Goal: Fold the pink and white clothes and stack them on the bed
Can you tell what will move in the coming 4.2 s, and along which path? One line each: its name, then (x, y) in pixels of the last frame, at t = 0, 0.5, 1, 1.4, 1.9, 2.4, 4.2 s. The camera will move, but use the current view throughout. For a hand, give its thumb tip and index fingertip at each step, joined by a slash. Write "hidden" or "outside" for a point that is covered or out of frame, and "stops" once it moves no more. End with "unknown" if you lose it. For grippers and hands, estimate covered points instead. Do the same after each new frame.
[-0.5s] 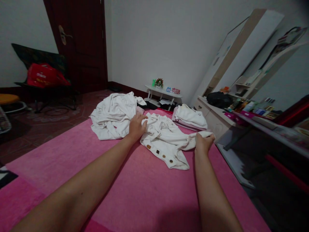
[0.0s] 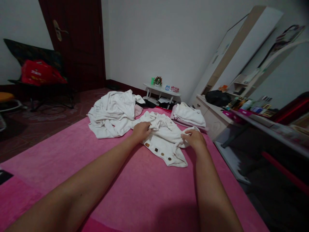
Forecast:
white long-sleeved shirt with buttons: (163, 137) (161, 135) (167, 128) (168, 128) (168, 129) (165, 134) (176, 171)
left hand: (150, 129)/(151, 128) (132, 118)/(132, 114) (150, 132)/(154, 130) (152, 133)/(152, 134) (136, 114)/(137, 118) (144, 139)/(145, 127) (132, 109)/(130, 115)

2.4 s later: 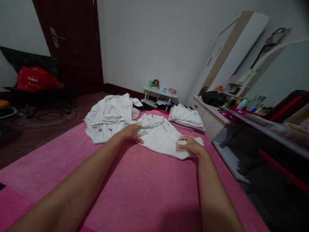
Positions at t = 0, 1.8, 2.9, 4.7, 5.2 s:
white long-sleeved shirt with buttons: (162, 137) (173, 174) (153, 168) (154, 152) (151, 155)
left hand: (141, 142)/(143, 130) (127, 113)/(126, 118) (136, 135)/(137, 133) (118, 106)/(117, 104) (121, 139)/(127, 133)

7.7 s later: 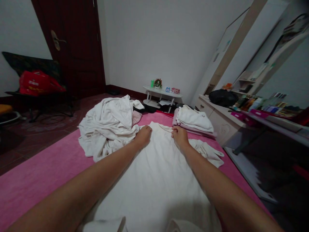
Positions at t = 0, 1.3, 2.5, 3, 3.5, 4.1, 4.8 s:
white long-sleeved shirt with buttons: (157, 177) (155, 174) (160, 176) (158, 174) (155, 177) (154, 194) (151, 192)
left hand: (149, 133)/(153, 130) (155, 136)/(155, 129) (154, 136)/(155, 130) (155, 136)/(154, 129) (155, 137)/(154, 130) (159, 159)/(156, 145) (140, 185)/(148, 164)
right hand: (174, 132)/(171, 130) (159, 129)/(158, 125) (176, 139)/(175, 131) (163, 133)/(167, 127) (163, 140)/(163, 133) (161, 164)/(157, 151) (166, 180)/(164, 162)

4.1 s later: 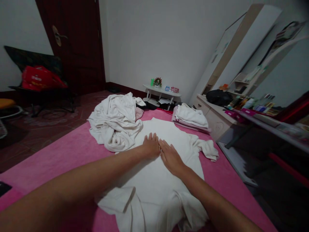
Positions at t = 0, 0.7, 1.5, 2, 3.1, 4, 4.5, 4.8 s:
white long-sleeved shirt with buttons: (157, 174) (155, 171) (153, 168) (156, 169) (161, 172) (170, 164) (165, 159) (165, 159)
left hand: (161, 147)/(158, 137) (146, 164)/(153, 150) (108, 130)/(102, 129) unknown
right hand: (162, 151)/(159, 141) (167, 162)/(165, 149) (160, 147)/(156, 147) (154, 155)/(149, 155) (168, 136)/(169, 137) (170, 127)/(172, 128) (154, 124)/(156, 123) (157, 121)/(158, 123)

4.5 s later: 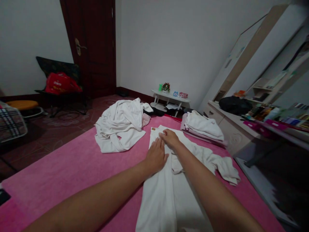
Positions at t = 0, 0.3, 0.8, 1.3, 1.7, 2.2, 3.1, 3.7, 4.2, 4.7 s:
white long-sleeved shirt with buttons: (173, 177) (173, 176) (174, 179) (174, 179) (170, 164) (169, 165) (178, 177) (176, 171) (176, 173) (176, 178)
left hand: (167, 154)/(164, 141) (167, 154)/(165, 141) (162, 145)/(161, 139) (157, 135)/(160, 133) (158, 122)/(160, 119) (155, 152)/(158, 145) (164, 183)/(159, 185) (161, 149)/(161, 141) (157, 137)/(158, 134) (156, 137)/(157, 133)
right hand: (161, 133)/(163, 133) (164, 131)/(166, 132) (172, 138)/(173, 134) (176, 141)/(176, 134) (177, 125)/(179, 119) (172, 180)/(172, 184) (181, 162)/(183, 165) unknown

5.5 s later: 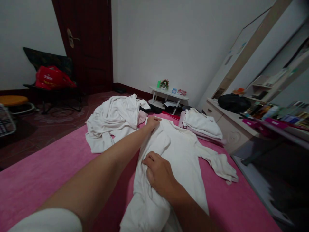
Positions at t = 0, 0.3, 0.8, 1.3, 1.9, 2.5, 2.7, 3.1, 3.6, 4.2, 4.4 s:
white long-sleeved shirt with buttons: (174, 168) (170, 166) (168, 167) (167, 171) (171, 178) (171, 187) (171, 186) (171, 180) (168, 177) (175, 166) (173, 165)
left hand: (161, 119)/(160, 117) (155, 121)/(156, 117) (153, 121)/(155, 118) (150, 134)/(156, 128) (144, 190)/(157, 179) (152, 202)/(161, 173) (160, 188)/(165, 163) (156, 156)/(153, 149) (152, 160)/(157, 153) (157, 126)/(160, 121) (152, 123)/(156, 124)
right hand: (150, 167)/(143, 165) (163, 163)/(152, 162) (170, 156)/(166, 154) (167, 166)/(155, 160) (162, 189)/(150, 186) (163, 162)/(167, 167) (162, 161)/(167, 164) (166, 160)/(168, 146) (162, 163)/(161, 154) (150, 169)/(151, 153) (150, 168)/(151, 152)

